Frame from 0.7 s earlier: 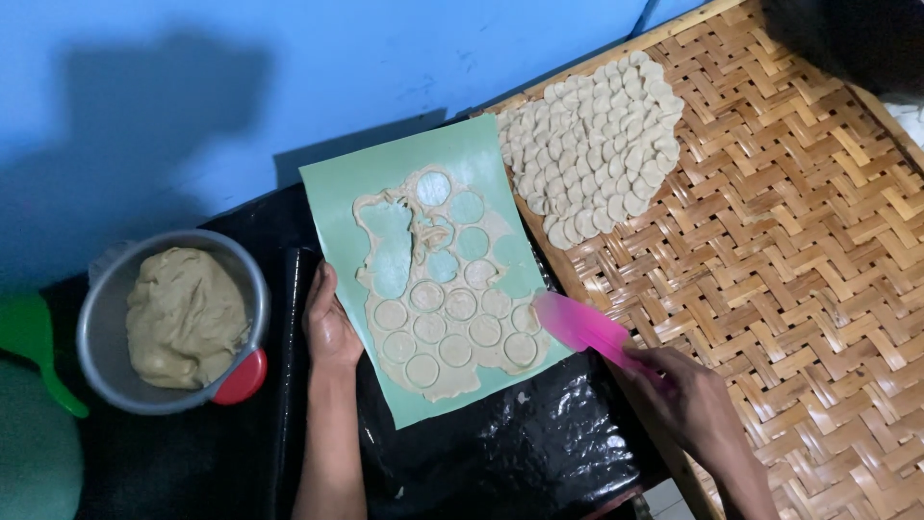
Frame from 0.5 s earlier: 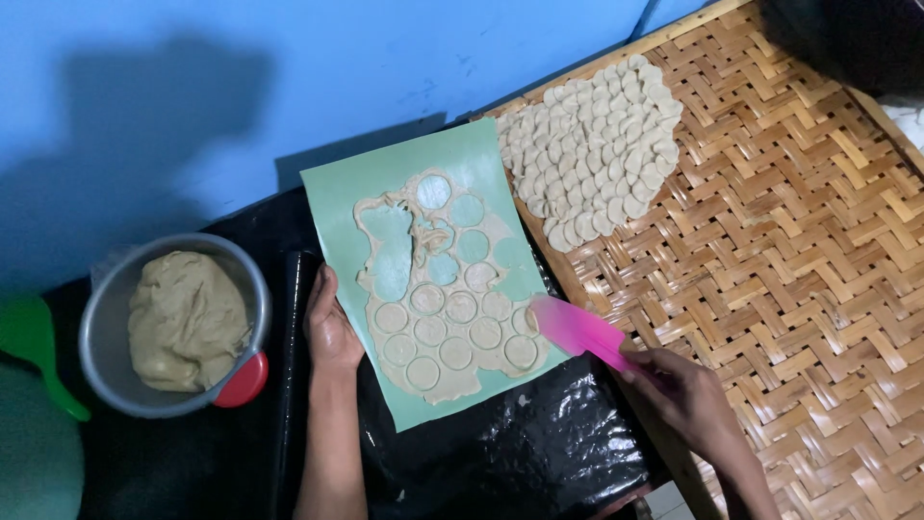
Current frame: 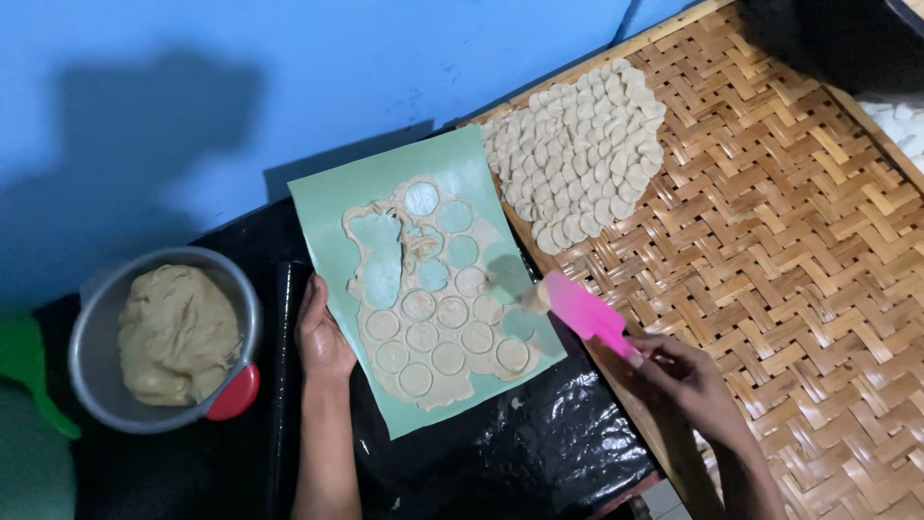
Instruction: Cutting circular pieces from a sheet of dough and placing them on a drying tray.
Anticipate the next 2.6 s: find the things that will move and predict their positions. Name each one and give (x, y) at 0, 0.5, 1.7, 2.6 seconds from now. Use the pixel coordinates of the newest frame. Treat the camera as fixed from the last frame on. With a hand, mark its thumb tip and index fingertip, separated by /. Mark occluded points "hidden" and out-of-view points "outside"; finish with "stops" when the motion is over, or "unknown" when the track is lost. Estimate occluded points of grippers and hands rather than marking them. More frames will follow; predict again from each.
pink plastic spatula: (592, 318) (707, 170) (658, 225) (563, 325)
green mat with rolled dough: (422, 279) (427, 274) (438, 284) (402, 242)
small dough circle: (536, 299) (670, 134) hidden hidden
left hand: (318, 279)/(335, 256) (323, 273)/(339, 253) (337, 291)/(342, 271) (300, 253)/(332, 232)
right hand: (639, 364)/(631, 355) (717, 218)/(725, 209) (672, 275)/(684, 256) (601, 369)/(602, 343)

